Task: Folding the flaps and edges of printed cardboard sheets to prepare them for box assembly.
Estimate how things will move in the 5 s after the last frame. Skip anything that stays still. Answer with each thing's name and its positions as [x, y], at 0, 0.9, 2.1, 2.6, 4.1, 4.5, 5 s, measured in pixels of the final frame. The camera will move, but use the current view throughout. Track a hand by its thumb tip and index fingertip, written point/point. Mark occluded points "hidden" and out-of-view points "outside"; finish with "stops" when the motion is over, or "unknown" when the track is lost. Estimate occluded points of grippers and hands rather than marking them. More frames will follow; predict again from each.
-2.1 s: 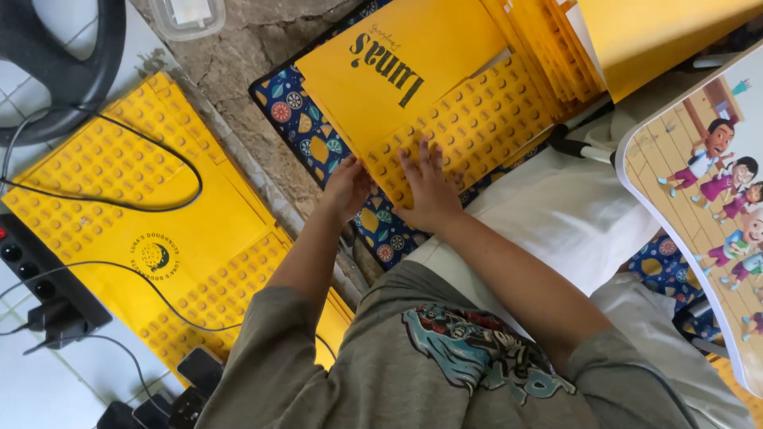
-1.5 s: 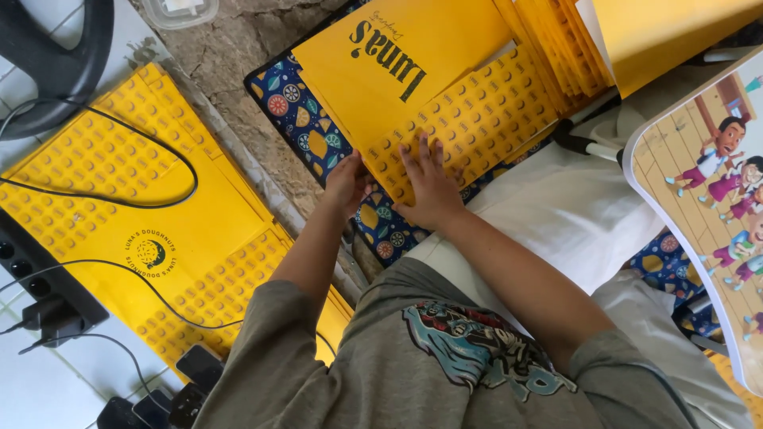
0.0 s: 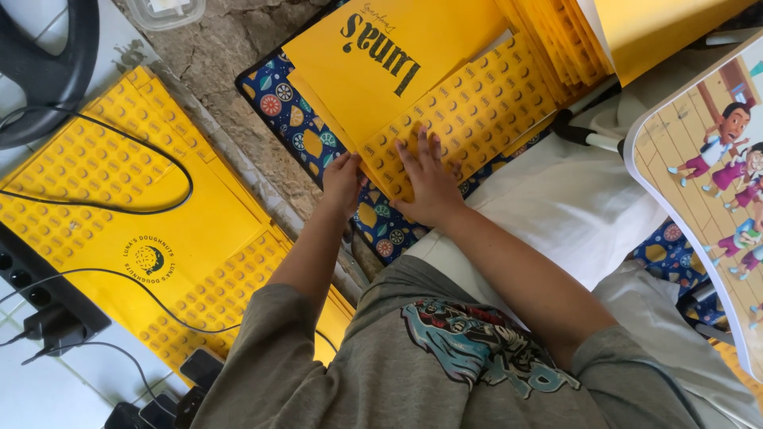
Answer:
folded yellow Luna's cardboard sheet: [420, 77] [428, 96] [424, 90] [442, 75] stops
left hand: [355, 154]/[358, 152] [363, 158]/[351, 140] [386, 124]/[352, 98] [449, 68]/[425, 30] outside outside outside
right hand: [393, 200]/[398, 140] [403, 200]/[399, 158] [404, 229]/[418, 217] [654, 202]/[682, 181] outside outside outside

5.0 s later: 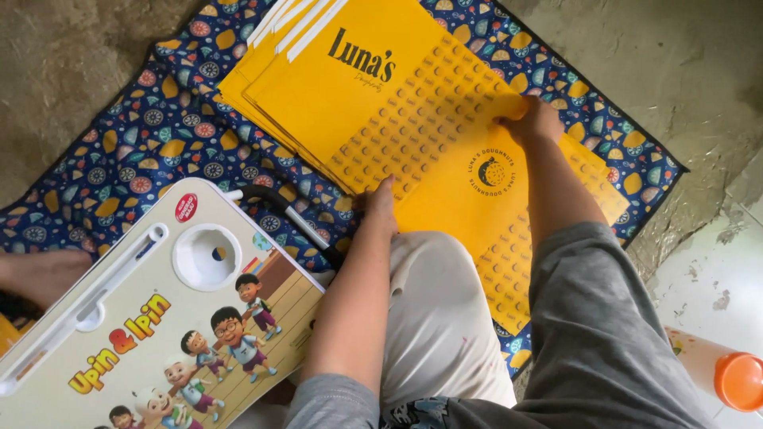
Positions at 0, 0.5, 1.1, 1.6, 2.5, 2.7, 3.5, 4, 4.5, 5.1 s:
slotted yellow and white cardboard sheet: [435, 131] [460, 163] outside outside outside outside outside outside outside outside
left hand: [389, 171]/[361, 194] [387, 189]/[350, 201] outside outside outside outside [201, 410]/[122, 421] [199, 419]/outside [182, 421]/outside outside
right hand: [499, 126]/[523, 103] [539, 89]/[544, 74] outside [225, 408]/[222, 403] [191, 396]/[161, 381] [182, 403]/[128, 383] [249, 285]/[236, 244] [187, 379]/[156, 339] [254, 288]/[282, 254] [297, 236]/[307, 227]

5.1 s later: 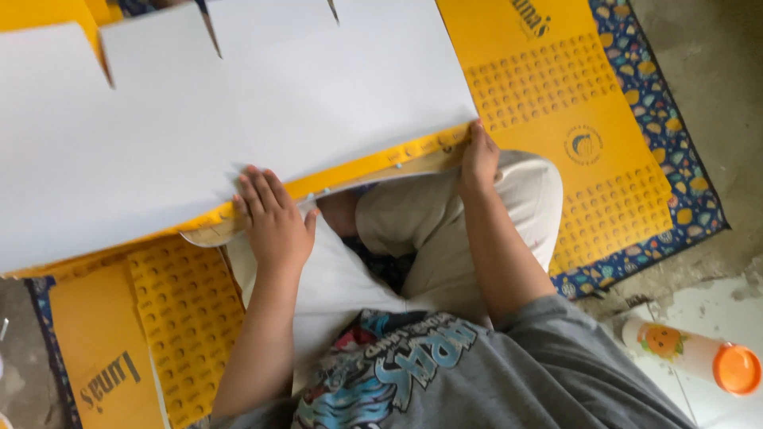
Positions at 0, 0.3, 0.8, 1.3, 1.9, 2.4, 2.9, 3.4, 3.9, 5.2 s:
slotted yellow and white cardboard sheet: [232, 119] [369, 86] [369, 87] [398, 75] [379, 72] [387, 74] [383, 74] [370, 77] [380, 66] [354, 80]
left hand: [312, 211]/[268, 173] [279, 208]/[275, 209] [327, 192]/[318, 193] [264, 216]/[256, 221] [422, 181]/[386, 121] [284, 179]/[238, 145] [251, 187]/[213, 158] [235, 191]/[195, 167] [230, 214]/[217, 216] [300, 222]/[250, 188]
right hand: [477, 120]/[471, 125] [651, 91]/[622, 87] [410, 173]/[415, 136] [405, 155]/[413, 154] [397, 139]/[392, 113] [382, 154]/[398, 107] [279, 209]/[292, 131] [397, 157]/[446, 74] [400, 147]/[440, 73] [339, 182]/[364, 118]

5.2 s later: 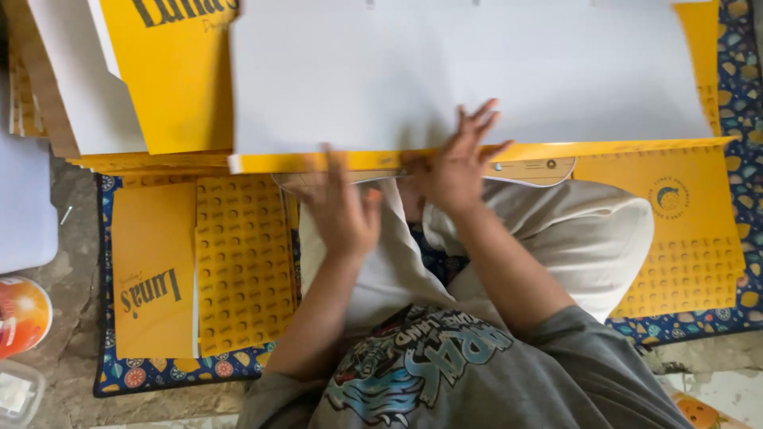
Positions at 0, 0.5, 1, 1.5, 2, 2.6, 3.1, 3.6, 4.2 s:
slotted yellow and white cardboard sheet: [471, 66] [426, 83] [374, 78] [369, 89] [358, 70] [391, 65] [496, 117] [491, 103] [487, 54]
left hand: [378, 193]/[340, 147] [406, 197]/[377, 159] [424, 200]/[427, 157] [425, 199]/[424, 160] [433, 173]/[447, 147] [475, 189]/[494, 175] [469, 218]/[479, 219] [377, 176]/[387, 172] [385, 156]/[363, 109]
right hand: [415, 165]/[463, 107] [516, 151]/[598, 119] [508, 147]/[594, 121] [561, 143]/[600, 145] [562, 143]/[556, 146] [610, 218]/[591, 205] [660, 215]/[671, 187] [576, 199]/[579, 199] [513, 113]/[552, 71]

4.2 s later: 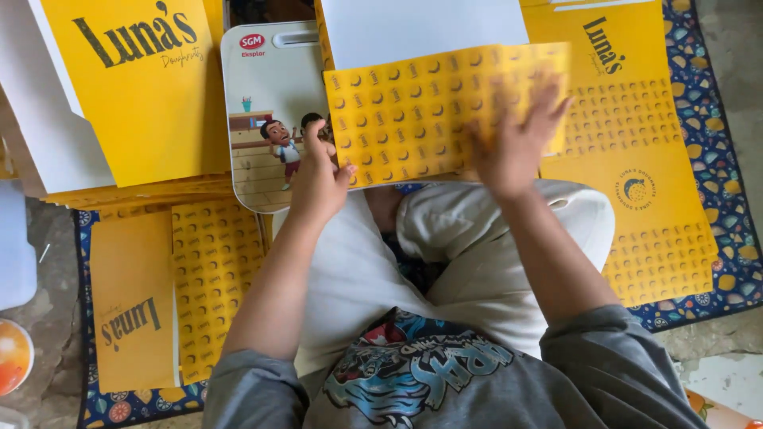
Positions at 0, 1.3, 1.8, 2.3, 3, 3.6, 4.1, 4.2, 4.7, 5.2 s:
slotted yellow and white cardboard sheet: [435, 66] [435, 60] [433, 61] [427, 51] [430, 44] [430, 41] [434, 47] [431, 51] [442, 77] [444, 75]
Upin & Ipin cartoon lap table: [286, 113] [286, 113] [286, 113] [286, 113] [286, 113] [277, 110] [292, 109] [290, 116] [295, 144] [296, 136]
left hand: [348, 169]/[321, 125] [365, 125]/[343, 102] [369, 122]/[342, 91] [367, 117]/[338, 85] [368, 120]/[339, 85] [370, 123]/[342, 89] [318, 147]/[236, 122] [311, 165]/[242, 135] [313, 189]/[246, 164] [367, 173]/[350, 136]
right hand: [467, 119]/[498, 78] [385, 176]/[391, 127] [384, 175]/[392, 121] [403, 138]/[393, 111] [405, 151]/[402, 102] [501, 123]/[563, 102] [502, 145]/[557, 128] [504, 150]/[554, 134] [501, 189]/[557, 173] [505, 178]/[587, 146]

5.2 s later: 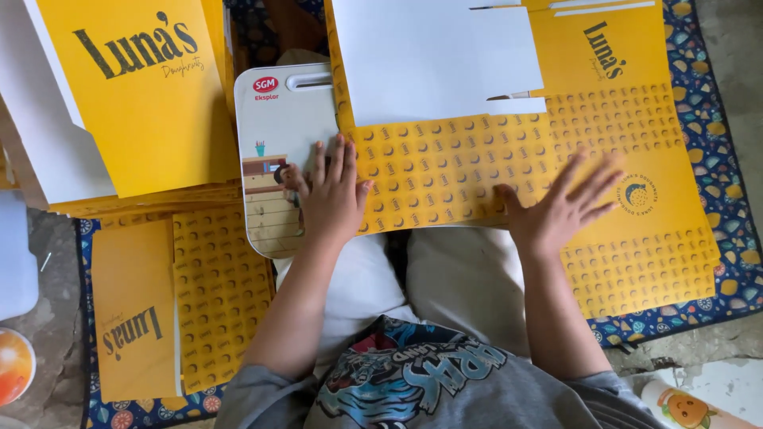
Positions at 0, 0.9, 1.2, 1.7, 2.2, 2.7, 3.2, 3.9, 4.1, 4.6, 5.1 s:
slotted yellow and white cardboard sheet: [441, 83] [447, 86] [446, 88] [438, 84] [419, 153] [397, 209] [396, 219] [363, 229] stops
left hand: [369, 180]/[351, 145] [369, 163]/[355, 140] [368, 161]/[354, 130] [365, 147]/[343, 134] [291, 141]/[295, 101] [321, 138]/[315, 112] [328, 158]/[315, 125] [333, 156]/[330, 123] [344, 161]/[331, 128] [347, 160]/[334, 127] [383, 170]/[377, 130]
right hand: [505, 182]/[585, 148] [359, 222]/[385, 169] [359, 225]/[384, 170] [361, 230]/[411, 158] [410, 226]/[430, 185] [408, 246]/[414, 210] [314, 168]/[327, 125] [345, 153]/[358, 124] [368, 148]/[374, 124] [467, 131]/[469, 118] [479, 132]/[484, 117]

